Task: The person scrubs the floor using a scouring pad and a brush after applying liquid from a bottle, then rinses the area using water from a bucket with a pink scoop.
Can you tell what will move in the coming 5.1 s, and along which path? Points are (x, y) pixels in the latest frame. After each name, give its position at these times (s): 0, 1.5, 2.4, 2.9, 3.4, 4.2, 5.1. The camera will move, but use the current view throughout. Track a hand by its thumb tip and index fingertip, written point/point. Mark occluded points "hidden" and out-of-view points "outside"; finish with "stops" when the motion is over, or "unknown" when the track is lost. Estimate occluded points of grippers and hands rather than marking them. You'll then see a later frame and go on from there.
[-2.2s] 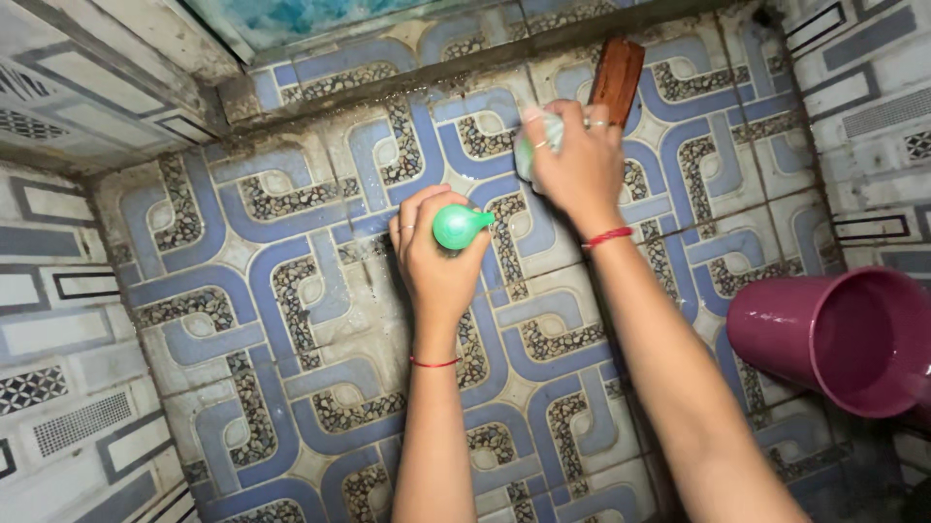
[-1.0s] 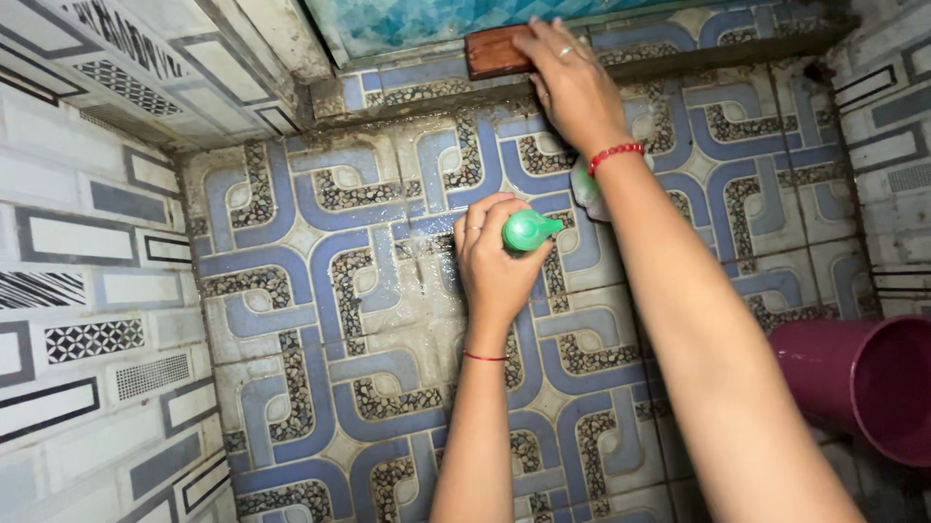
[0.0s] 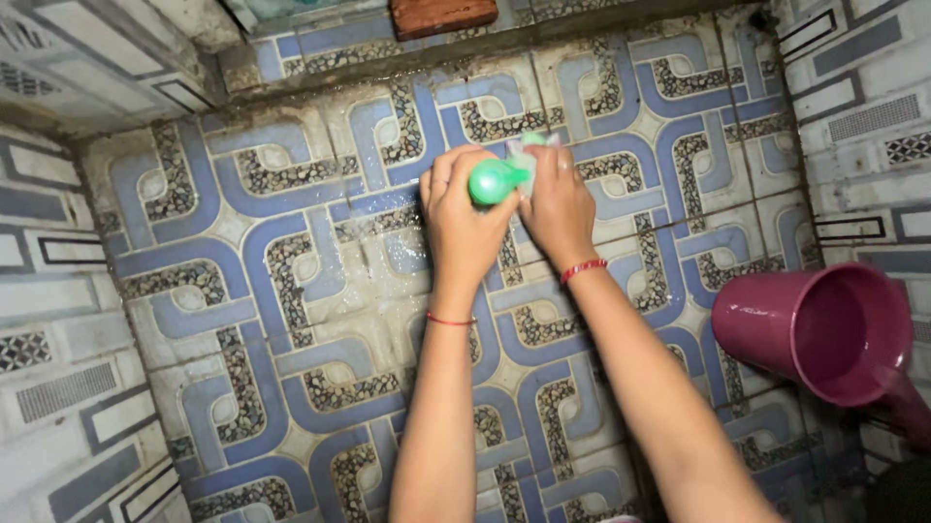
clear bottle with green pump: (492, 186) (493, 185) (497, 188) (490, 181) (488, 184) (491, 179) (525, 121)
pale green and pink scouring pad: (532, 157) (550, 146) (563, 73) (586, 209) (579, 143) (603, 87) (595, 168)
left hand: (512, 188)/(493, 161) (514, 192)/(498, 161) (517, 195)/(500, 164) (510, 187)/(495, 161) (514, 190)/(500, 166) (515, 181)/(506, 158) (555, 119)/(541, 112)
right hand: (518, 187)/(530, 149) (543, 159)/(559, 129) (555, 89)/(572, 53) (564, 219)/(585, 190) (559, 155)/(582, 124) (575, 97)/(613, 72) (541, 180)/(577, 152)

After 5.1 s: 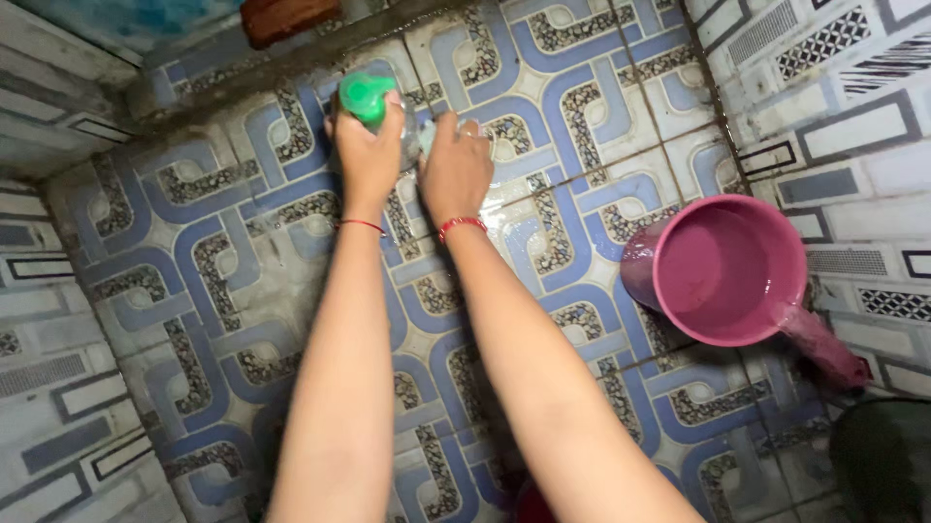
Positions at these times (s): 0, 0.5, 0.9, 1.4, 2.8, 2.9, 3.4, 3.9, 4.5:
clear bottle with green pump: (368, 105) (370, 104) (371, 108) (371, 105) (319, 97) (315, 100) (350, 95) (350, 83) (355, 96)
pale green and pink scouring pad: (431, 139) (443, 141) (437, 114) (498, 1) (449, 12) (428, 38) (423, 98) (392, 91) (397, 99)
left hand: (396, 98)/(385, 93) (396, 96)/(390, 95) (402, 103)/(375, 83) (355, 89)/(366, 84) (275, 74)/(319, 79) (250, 60)/(317, 74) outside/(323, 31) (285, 11)/(322, 34) (286, 5)/(325, 29)
right hand: (424, 157)/(448, 125) (425, 164)/(458, 112) (444, 132)/(434, 95) (505, 16)/outside (455, 36)/outside (439, 67)/(425, 29) (440, 72)/(419, 64) (409, 45)/(382, 45) (419, 59)/(392, 54)

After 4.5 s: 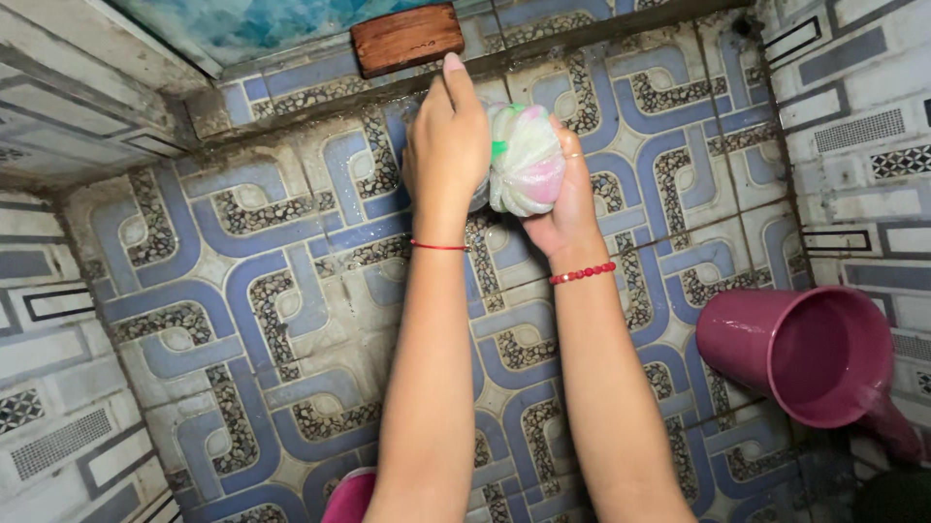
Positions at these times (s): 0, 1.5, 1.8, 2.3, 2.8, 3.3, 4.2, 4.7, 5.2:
clear bottle with green pump: (492, 157) (495, 148) (484, 163) (468, 165) (467, 177) (457, 174) (415, 176) (413, 180) (357, 199)
pale green and pink scouring pad: (525, 160) (526, 162) (567, 155) (533, 146) (643, 50) (579, 78) (559, 70) (631, 52) (506, 98)
left hand: (450, 59)/(461, 78) (451, 79)/(452, 87) (454, 59)/(461, 90) (455, 174)/(450, 132) (490, 178)/(455, 141) (480, 175)/(445, 141) (437, 173)/(402, 146) (436, 175)/(400, 149) (382, 190)/(343, 167)
right hand: (562, 125)/(527, 113) (560, 121)/(518, 114) (610, 112)/(585, 112) (521, 171)/(538, 126) (629, 70)/(656, 32) (574, 103)/(581, 59) (553, 97)/(562, 52) (621, 73)/(639, 32) (503, 123)/(505, 81)

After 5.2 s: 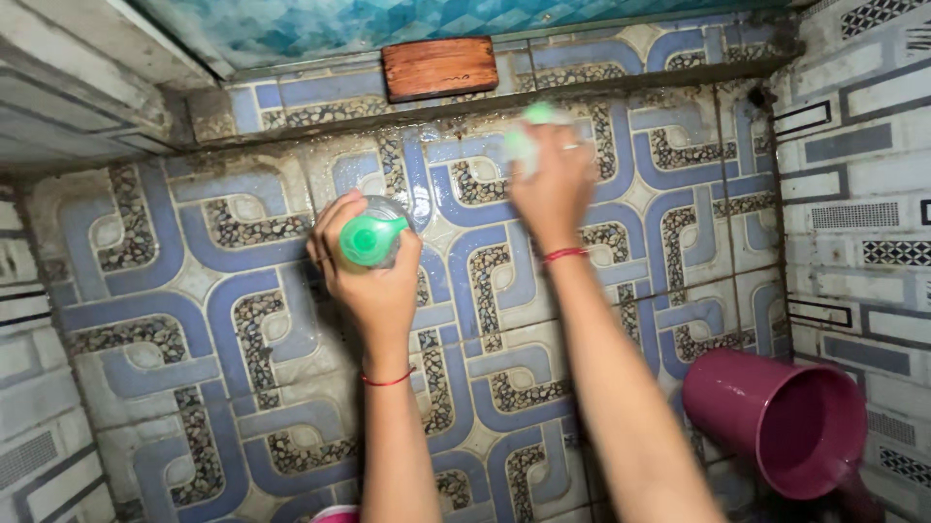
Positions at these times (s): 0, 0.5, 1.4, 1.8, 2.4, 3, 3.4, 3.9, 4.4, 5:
clear bottle with green pump: (372, 237) (339, 249) (343, 248) (346, 245) (343, 246) (332, 250) (331, 249) (337, 248) (346, 248) (348, 249)
pale green and pink scouring pad: (528, 139) (400, 170) (618, 136) (482, 151) (400, 173) (658, 124) (664, 127) (489, 142) (377, 163) (531, 134)
left hand: (399, 228)/(363, 204) (373, 240)/(326, 219) (374, 239)/(326, 221) (379, 238)/(327, 220) (378, 236)/(323, 217) (372, 234)/(325, 220) (373, 235)/(324, 221) (377, 240)/(326, 221) stops
right hand: (521, 163)/(530, 123) (400, 206)/(389, 159) (605, 153)/(627, 121) (481, 175)/(478, 135) (405, 203)/(392, 154) (647, 138)/(671, 104) (650, 143)/(677, 111) (478, 167)/(484, 132) (375, 188)/(368, 155) (527, 148)/(532, 121)

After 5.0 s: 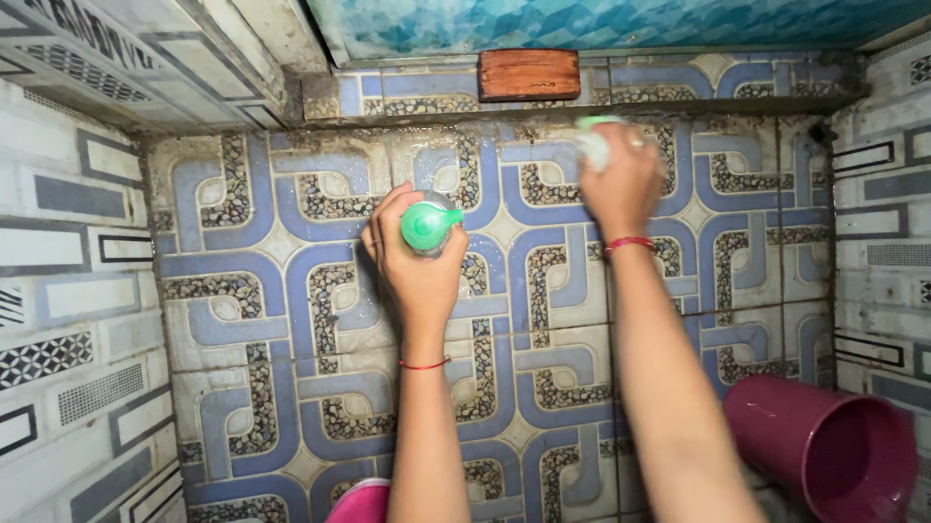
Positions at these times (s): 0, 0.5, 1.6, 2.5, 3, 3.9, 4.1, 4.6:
clear bottle with green pump: (428, 225) (428, 224) (427, 223) (415, 230) (339, 268) (417, 260) stops
pale green and pink scouring pad: (595, 144) (581, 145) (584, 145) (510, 154) (359, 175) (602, 140) (640, 138) (526, 146)
left hand: (454, 223)/(418, 196) (457, 225)/(420, 198) (454, 225)/(418, 199) (442, 231)/(402, 204) (368, 255)/(326, 239) (443, 254)/(404, 231) stops
right hand: (589, 157)/(599, 132) (572, 160)/(583, 132) (580, 161)/(588, 132) (503, 167)/(508, 140) (359, 198)/(346, 167) (608, 165)/(612, 130) (633, 159)/(649, 129) (527, 164)/(529, 132)

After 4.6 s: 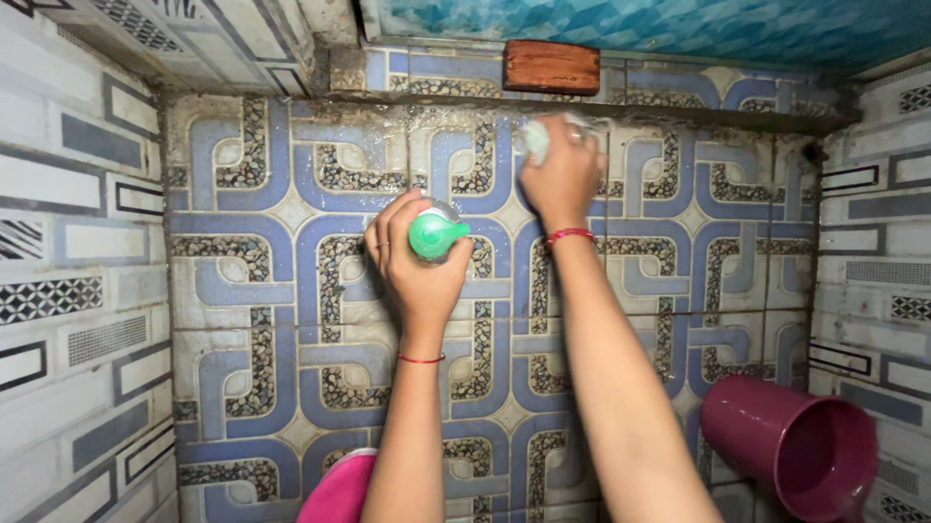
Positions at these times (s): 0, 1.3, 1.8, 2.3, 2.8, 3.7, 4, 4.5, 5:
pale green and pink scouring pad: (538, 138) (649, 141) (621, 140) (429, 155) (456, 142) (662, 156) (584, 147) (450, 177) (563, 199)
right hand: (537, 155)/(542, 124) (644, 151)/(676, 133) (608, 149)/(642, 134) (437, 169)/(442, 134) (453, 162)/(475, 128) (646, 172)/(684, 150) (576, 170)/(602, 137) (447, 205)/(454, 162) (556, 217)/(582, 187)

